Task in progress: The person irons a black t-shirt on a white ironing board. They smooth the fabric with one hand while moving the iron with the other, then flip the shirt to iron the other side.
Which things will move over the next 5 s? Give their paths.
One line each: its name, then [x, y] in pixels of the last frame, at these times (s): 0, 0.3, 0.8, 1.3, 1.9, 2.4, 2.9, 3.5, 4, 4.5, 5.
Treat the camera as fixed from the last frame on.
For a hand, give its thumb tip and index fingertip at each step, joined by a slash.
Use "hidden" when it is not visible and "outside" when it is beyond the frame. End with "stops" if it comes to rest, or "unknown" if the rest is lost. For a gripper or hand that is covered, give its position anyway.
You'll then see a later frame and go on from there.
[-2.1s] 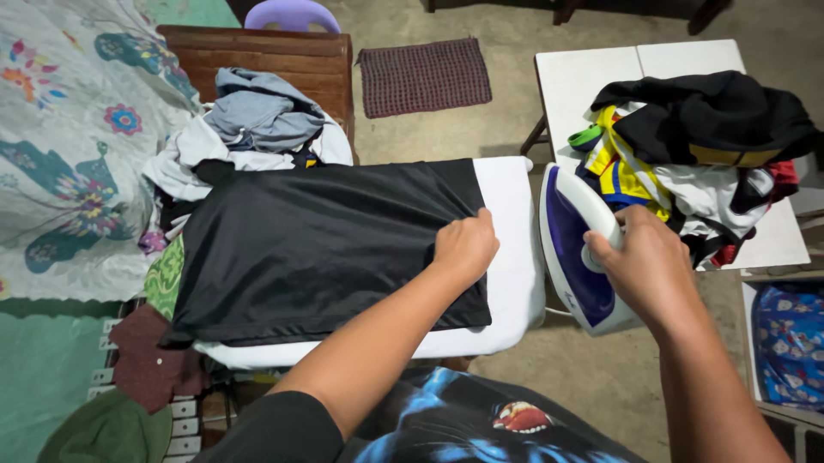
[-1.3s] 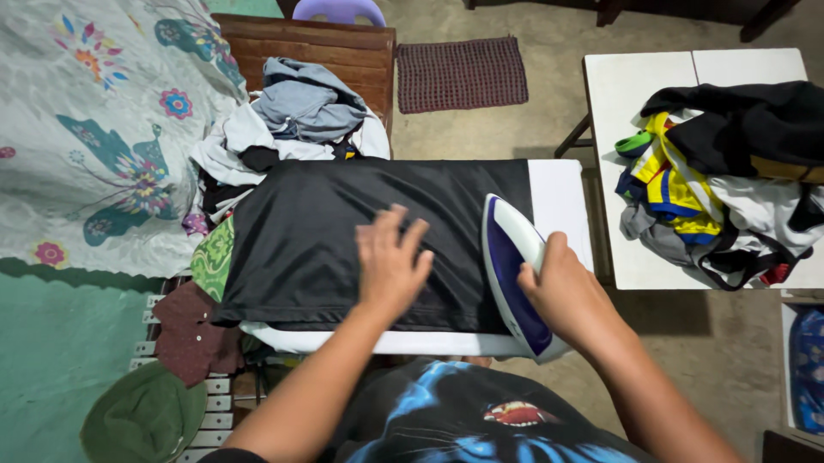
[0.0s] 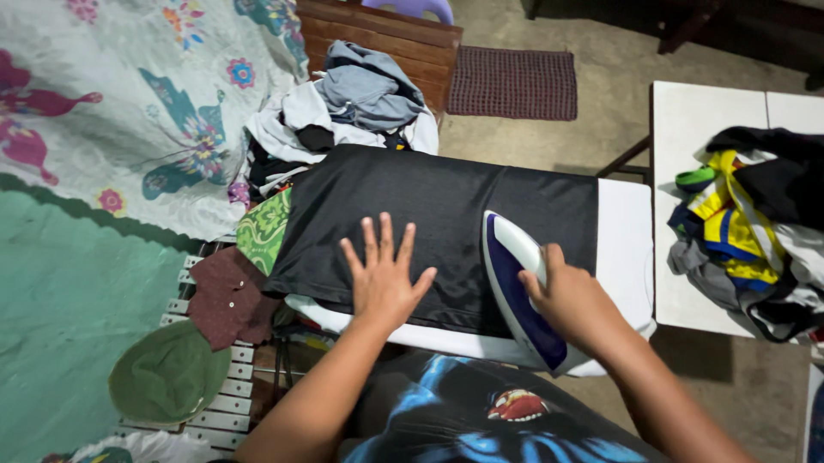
purple and white iron: [528, 293] [506, 226] [469, 271] [431, 301] [411, 280] [409, 232] [372, 320] [385, 344] [426, 342] [462, 233] [488, 257]
left hand: [433, 271]/[409, 224] [420, 274]/[397, 227] [404, 273]/[382, 229] [400, 273]/[376, 230] [379, 262]/[364, 231] [357, 267]/[356, 239] [341, 268]/[336, 238] [329, 260]/[325, 243] [385, 262]/[364, 229] [397, 265]/[377, 228] [451, 256]/[443, 215]
right hand: [523, 266]/[547, 254] [502, 187]/[528, 181] [473, 244]/[497, 227] [445, 274]/[464, 247] [424, 251]/[445, 226] [414, 182]/[437, 164] [396, 291]/[411, 263] [408, 317]/[419, 286] [448, 317]/[458, 281] [464, 188]/[490, 173] [491, 237]/[516, 226]

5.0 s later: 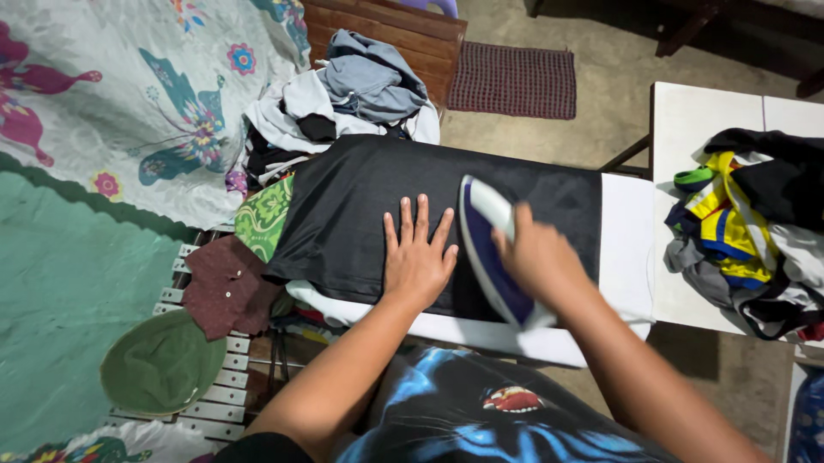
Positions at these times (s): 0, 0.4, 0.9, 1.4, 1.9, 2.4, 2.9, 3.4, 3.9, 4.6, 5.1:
purple and white iron: [500, 251] [534, 267] [581, 222] [583, 250] [581, 289] [681, 267] [706, 296] [692, 331] [692, 331] [670, 291] outside
black t-shirt: [438, 231] [438, 231] [438, 231] [438, 231] [438, 231] [438, 228] [441, 228] [449, 220] [564, 241] [482, 244] [501, 247]
left hand: [454, 250]/[448, 209] [456, 247]/[447, 207] [500, 253]/[501, 213] [501, 255]/[503, 213] [504, 260]/[505, 217] [542, 303]/[548, 294] [538, 246]/[541, 239] [461, 268]/[477, 224] [453, 301]/[489, 295] [544, 237]/[554, 229] [651, 333]/[702, 301]
right hand: [496, 232]/[521, 222] [519, 249]/[543, 241] [560, 192]/[587, 192] [558, 234]/[584, 230] [548, 278]/[573, 264] [650, 243]/[683, 245] [609, 272]/[638, 200] [650, 218]/[635, 221] [741, 226]/[752, 237] [621, 262]/[647, 224] outside

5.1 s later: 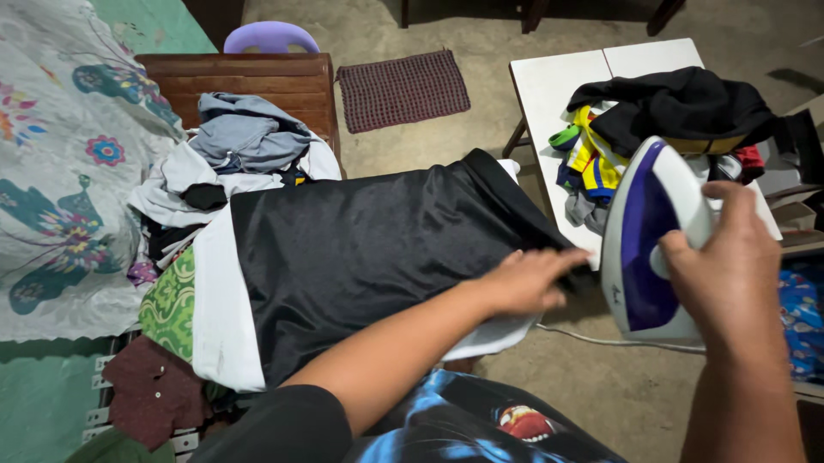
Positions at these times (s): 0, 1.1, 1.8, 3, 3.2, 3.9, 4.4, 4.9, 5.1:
purple and white iron: [657, 244] [337, 293] [260, 317] [281, 431] [257, 431] [294, 411] [283, 249] [263, 266] [251, 234]
black t-shirt: [386, 264] [413, 251] [417, 238] [408, 235] [408, 233] [403, 226] [415, 241] stops
left hand: [551, 301]/[584, 257] [259, 290]/[249, 299] [301, 335]/[289, 327] [290, 370]/[281, 356] [285, 370]/[277, 357] [269, 303]/[250, 300] [279, 273]/[268, 279] stops
right hand: [670, 234]/[714, 190] [385, 255]/[373, 210] [309, 274]/[299, 229] [350, 376]/[314, 336] [330, 375]/[298, 336] [354, 353]/[335, 310] [315, 212]/[318, 178] [309, 234]/[310, 202] [284, 194]/[292, 165]

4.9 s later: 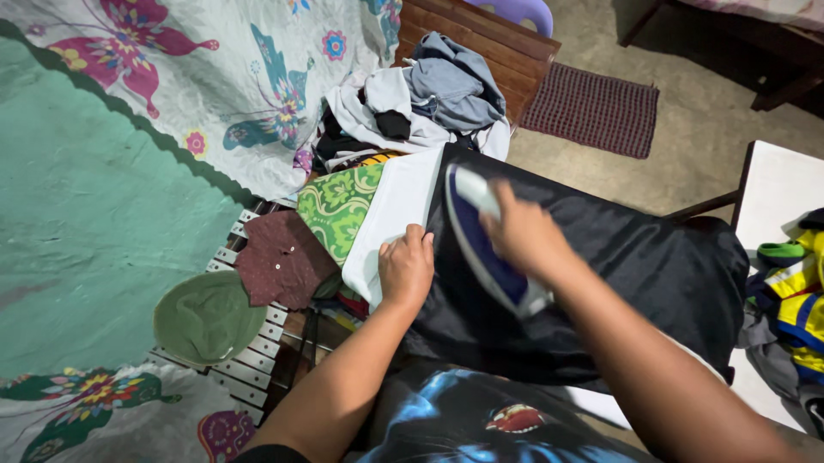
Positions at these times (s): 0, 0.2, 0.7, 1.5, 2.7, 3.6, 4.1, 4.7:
purple and white iron: [494, 239] [494, 203] [497, 257] [612, 332] [623, 289] [781, 395] [685, 345] [705, 333]
black t-shirt: [573, 270] [579, 274] [574, 272] [562, 272] [562, 272] [533, 257] stops
left hand: [431, 235]/[419, 236] [431, 235]/[420, 234] [428, 234]/[416, 236] [545, 262]/[551, 230] [556, 276]/[560, 232] [618, 295]/[626, 287] [524, 224]/[533, 228] [525, 264]/[520, 213]
right hand: [485, 217]/[498, 188] [483, 171]/[500, 148] [490, 235]/[506, 207] [614, 319]/[634, 286] [622, 258]/[645, 239] [799, 367]/outside [696, 315]/[729, 300] [587, 247]/[580, 226]

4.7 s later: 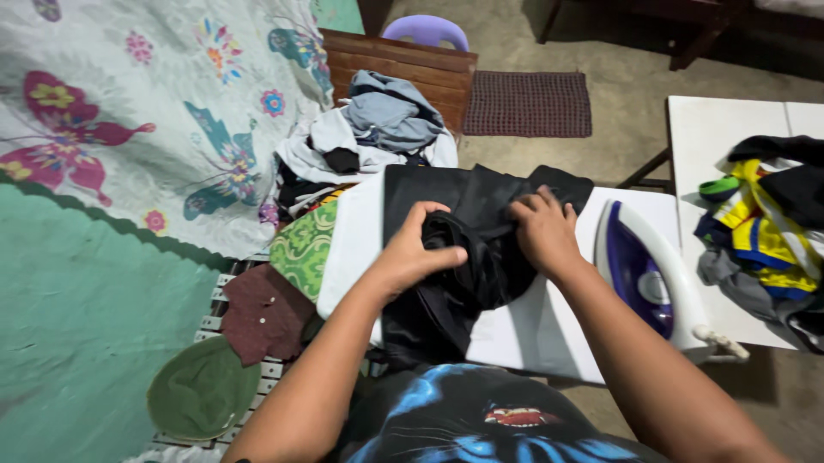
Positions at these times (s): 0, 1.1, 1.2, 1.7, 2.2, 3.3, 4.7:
black t-shirt: [470, 251] [478, 255] [480, 257] [474, 293] [472, 390] [462, 288] [486, 259]
left hand: [459, 256]/[445, 212] [472, 263]/[478, 277] [466, 269]/[475, 280] [464, 338]/[423, 259] [408, 363]/[410, 365] [343, 217]/[364, 216] [416, 170]/[420, 166]
right hand: [523, 226]/[511, 208] [510, 313]/[512, 226] [516, 308]/[503, 254] [512, 261]/[509, 256] [523, 322]/[514, 326] [520, 282]/[535, 224] [600, 189]/[610, 179]

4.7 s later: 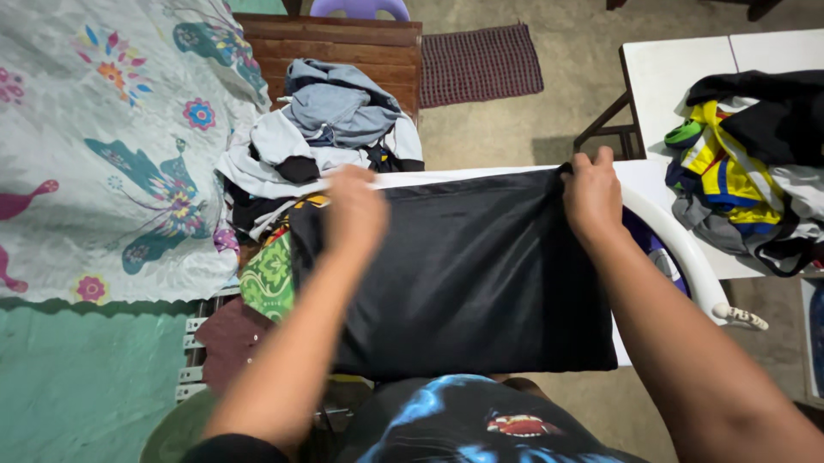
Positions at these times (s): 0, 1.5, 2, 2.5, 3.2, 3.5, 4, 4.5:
purple and white iron: [667, 257] [552, 282] [547, 306] [515, 264] [491, 284] [476, 278] [472, 306] [438, 274]
black t-shirt: [457, 273] [402, 263] [410, 287] stops
left hand: [367, 188]/[371, 182] [470, 193]/[477, 169] [402, 253]/[379, 216] [396, 256]/[377, 220] [397, 260]/[378, 224] [397, 261]/[378, 225] [398, 263]/[367, 229] [365, 284]/[346, 251]
right hand: [566, 179]/[576, 166] [557, 277]/[584, 266] [542, 290]/[563, 276] [506, 246]/[529, 239] [473, 268]/[494, 249] [455, 263]/[474, 244] [454, 292]/[471, 265] [417, 263]/[436, 238]

